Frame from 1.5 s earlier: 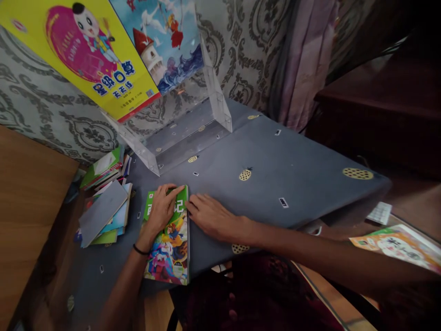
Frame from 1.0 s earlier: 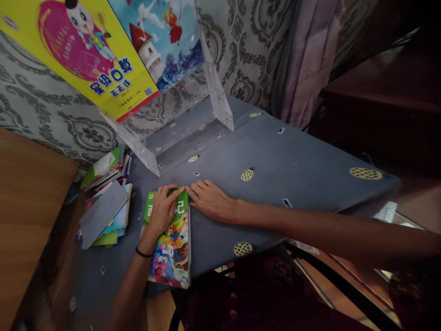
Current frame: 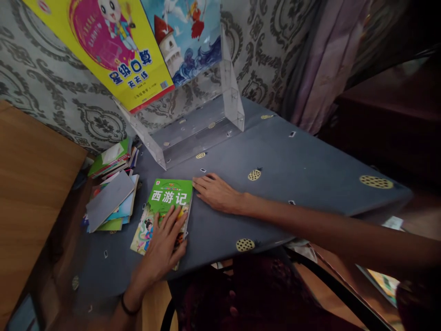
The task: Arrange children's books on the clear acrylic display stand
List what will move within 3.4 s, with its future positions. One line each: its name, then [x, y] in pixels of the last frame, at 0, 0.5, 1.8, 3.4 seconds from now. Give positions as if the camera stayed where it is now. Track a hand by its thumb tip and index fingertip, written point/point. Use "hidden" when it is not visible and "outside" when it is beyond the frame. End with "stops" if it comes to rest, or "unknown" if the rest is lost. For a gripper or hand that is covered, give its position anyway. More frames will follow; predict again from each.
green Journey to the West children's book: [163, 219] [163, 219] [164, 218] [163, 207]
left hand: [183, 237]/[190, 214] [192, 206]/[195, 190] [191, 206]/[195, 195] [186, 203]/[195, 197]
right hand: [197, 194]/[192, 187] [197, 190]/[190, 188] [202, 190]/[189, 192] [205, 192]/[187, 194]

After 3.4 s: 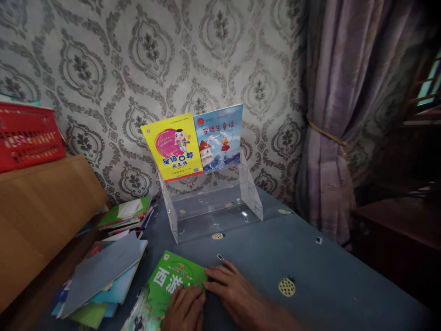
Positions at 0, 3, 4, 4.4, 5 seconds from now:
green Journey to the West children's book: [164, 302] outside [156, 322] [156, 330] outside
left hand: [195, 305]/[206, 299] outside/[181, 320] outside outside outside
right hand: [221, 294]/[198, 289] [214, 296]/[198, 291] outside/[184, 330] outside outside

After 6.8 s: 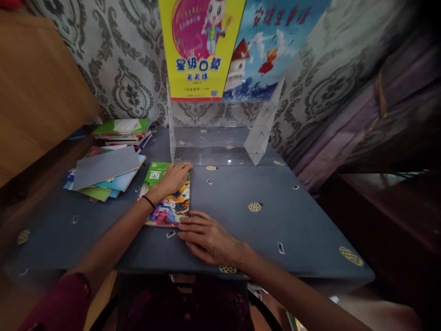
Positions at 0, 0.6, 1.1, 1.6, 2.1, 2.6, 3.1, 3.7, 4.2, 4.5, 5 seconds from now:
left hand: [187, 173]/[193, 170] [184, 172]/[192, 168] [177, 167]/[183, 167] [170, 188]/[177, 182] [161, 192]/[169, 187] [155, 188]/[163, 185] [153, 183]/[160, 182] [151, 184]/[158, 181] [150, 192]/[156, 188] stops
right hand: [187, 243]/[176, 240] [187, 228]/[176, 227] [171, 219]/[174, 185] [174, 230]/[175, 191] stops

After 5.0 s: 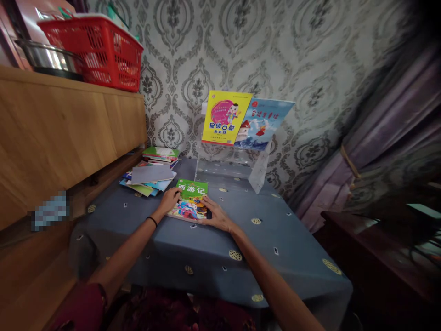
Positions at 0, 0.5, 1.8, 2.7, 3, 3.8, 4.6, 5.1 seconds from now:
green Journey to the West children's book: [189, 200] [188, 201] [189, 205] [193, 200] [192, 200] [193, 209] [213, 194] [202, 205]
left hand: [178, 194]/[183, 194] [177, 194]/[182, 194] [186, 190]/[187, 186] [183, 207]/[184, 197] [184, 205]/[183, 196] [183, 204]/[181, 200] [190, 186]/[191, 186] [183, 198]/[176, 196]
right hand: [198, 223]/[198, 200] [197, 222]/[197, 201] [198, 193]/[199, 186] [198, 221]/[201, 197] [198, 220]/[200, 196] [201, 222]/[203, 204] [229, 198]/[226, 198] [223, 205]/[227, 204]

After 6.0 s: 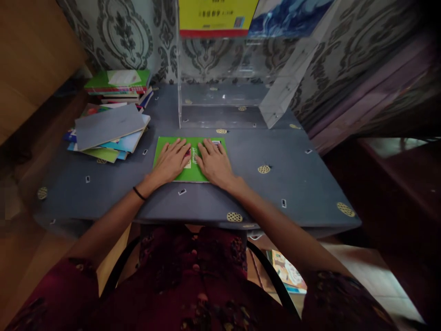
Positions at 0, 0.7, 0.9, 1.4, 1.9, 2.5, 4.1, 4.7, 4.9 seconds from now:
green Journey to the West children's book: [191, 159] [190, 160] [190, 160] [192, 168] [199, 177] [210, 147] outside outside outside
left hand: [190, 155]/[191, 144] [174, 158]/[177, 148] [169, 146]/[167, 138] [166, 139]/[164, 138] [167, 148]/[170, 146] [169, 123]/[167, 133] outside outside outside
right hand: [195, 154]/[197, 143] [203, 162]/[203, 151] [180, 179]/[183, 159] [179, 198]/[180, 166] [198, 207]/[190, 177] [235, 143]/[219, 133] outside outside outside

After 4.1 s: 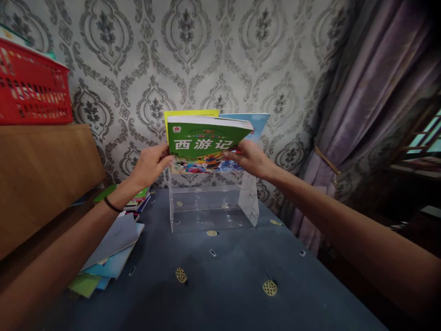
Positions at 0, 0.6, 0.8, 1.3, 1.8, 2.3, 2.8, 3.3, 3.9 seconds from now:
green Journey to the West children's book: [205, 146] [200, 159] [196, 160] [193, 161] stops
left hand: [174, 156]/[174, 156] [175, 165]/[176, 164] [174, 166]/[173, 167] [172, 167]/[171, 169] [172, 170]/[170, 172] [172, 168]/[170, 166] [173, 167]/[169, 167] [172, 169]/[169, 164] [171, 172]/[168, 164]
right hand: [221, 154]/[217, 147] [216, 162]/[212, 157] [214, 162]/[211, 157] [211, 161]/[212, 151] [211, 163]/[211, 156] [211, 162]/[214, 156] [210, 160]/[214, 157] [212, 163]/[212, 160] [210, 167]/[212, 165]

